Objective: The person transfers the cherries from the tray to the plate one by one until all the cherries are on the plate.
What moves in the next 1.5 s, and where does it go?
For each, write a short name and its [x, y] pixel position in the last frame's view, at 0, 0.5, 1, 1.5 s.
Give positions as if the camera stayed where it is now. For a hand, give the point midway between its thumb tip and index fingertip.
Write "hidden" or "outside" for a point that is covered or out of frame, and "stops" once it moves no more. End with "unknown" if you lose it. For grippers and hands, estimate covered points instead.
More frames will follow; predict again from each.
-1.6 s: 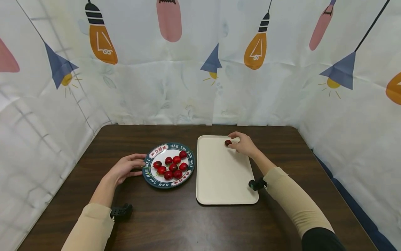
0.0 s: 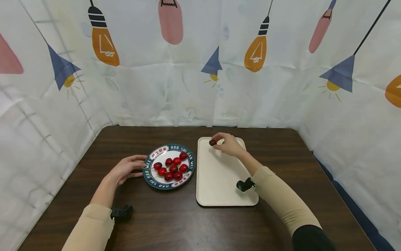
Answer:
dark red cherry: [213, 142] [197, 143] [185, 148] hidden
right hand: [206, 144] [190, 146] [177, 150] unknown

